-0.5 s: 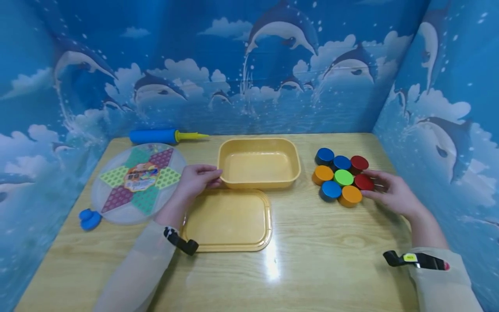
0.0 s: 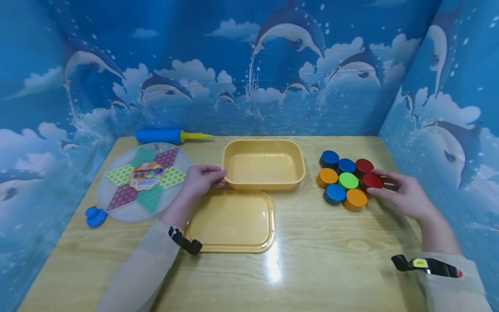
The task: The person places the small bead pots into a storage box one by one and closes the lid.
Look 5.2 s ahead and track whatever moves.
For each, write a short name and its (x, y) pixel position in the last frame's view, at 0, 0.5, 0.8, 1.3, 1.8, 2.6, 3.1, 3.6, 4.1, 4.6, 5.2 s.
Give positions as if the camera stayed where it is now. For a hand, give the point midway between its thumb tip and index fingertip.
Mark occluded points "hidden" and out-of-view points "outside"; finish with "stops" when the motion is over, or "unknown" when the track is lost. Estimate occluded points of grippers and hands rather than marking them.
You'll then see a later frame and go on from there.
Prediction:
red bead pot: (372, 182) (363, 172) (351, 165) (326, 159) (310, 160) (285, 156) (264, 153) (248, 155) (241, 159) stops
right hand: (370, 180) (362, 170) (349, 162) (326, 157) (308, 159) (282, 155) (260, 152) (243, 154) (237, 159) (232, 158) (240, 154)

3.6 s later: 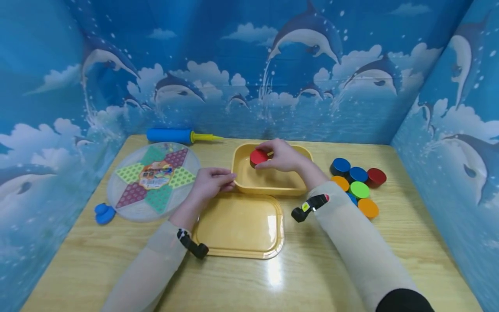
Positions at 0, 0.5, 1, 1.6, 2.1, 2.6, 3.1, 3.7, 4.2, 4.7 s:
red bead pot: (259, 159) (251, 162) (246, 161) stops
right hand: (254, 158) (247, 162) (242, 161) (251, 157) (275, 159) (308, 168) (336, 177) (364, 191) (366, 202) (363, 206)

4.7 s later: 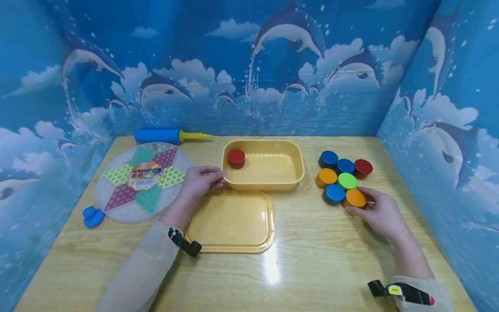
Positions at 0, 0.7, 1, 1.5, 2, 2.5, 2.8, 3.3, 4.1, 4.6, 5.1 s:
orange bead pot: (355, 199) (354, 185) (348, 175) (322, 161) (293, 152) (275, 151) (267, 152) (257, 159) (252, 159) stops
right hand: (350, 197) (352, 184) (345, 172) (319, 158) (291, 150) (272, 150) (263, 152) (253, 159) (258, 155) (288, 148) (317, 157)

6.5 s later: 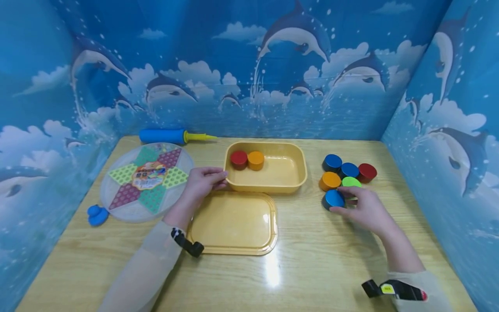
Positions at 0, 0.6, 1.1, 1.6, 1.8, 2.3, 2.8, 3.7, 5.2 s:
blue bead pot: (333, 200) (333, 202) (331, 195) (320, 175) (311, 168) (291, 157) (275, 157) (273, 161) (273, 161)
right hand: (333, 198) (330, 200) (329, 192) (318, 174) (309, 167) (289, 156) (273, 156) (270, 159) (348, 167)

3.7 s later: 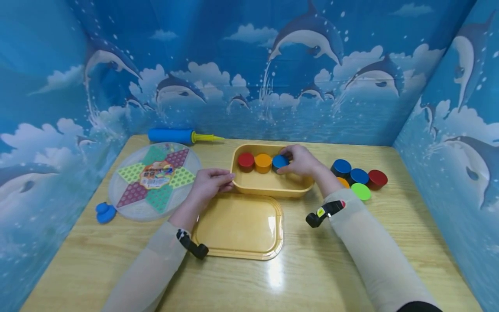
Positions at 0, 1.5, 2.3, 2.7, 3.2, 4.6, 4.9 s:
green bead pot: (361, 191) (361, 191) (360, 193) (360, 193) (362, 195) (314, 160) (305, 159)
right hand: (278, 162) (358, 173) (361, 192) (358, 191) (360, 192) (312, 158) (303, 157)

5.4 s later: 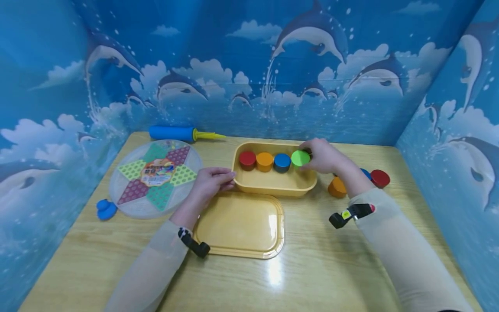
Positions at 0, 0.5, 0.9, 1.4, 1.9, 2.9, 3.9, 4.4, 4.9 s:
orange bead pot: (338, 188) (338, 188) (338, 188) (338, 188) (338, 188) (343, 188) (342, 181) (324, 169) (287, 169)
right hand: (298, 159) (293, 164) (294, 164) (294, 160) (306, 158) (341, 180) (338, 178) (320, 167) (282, 168)

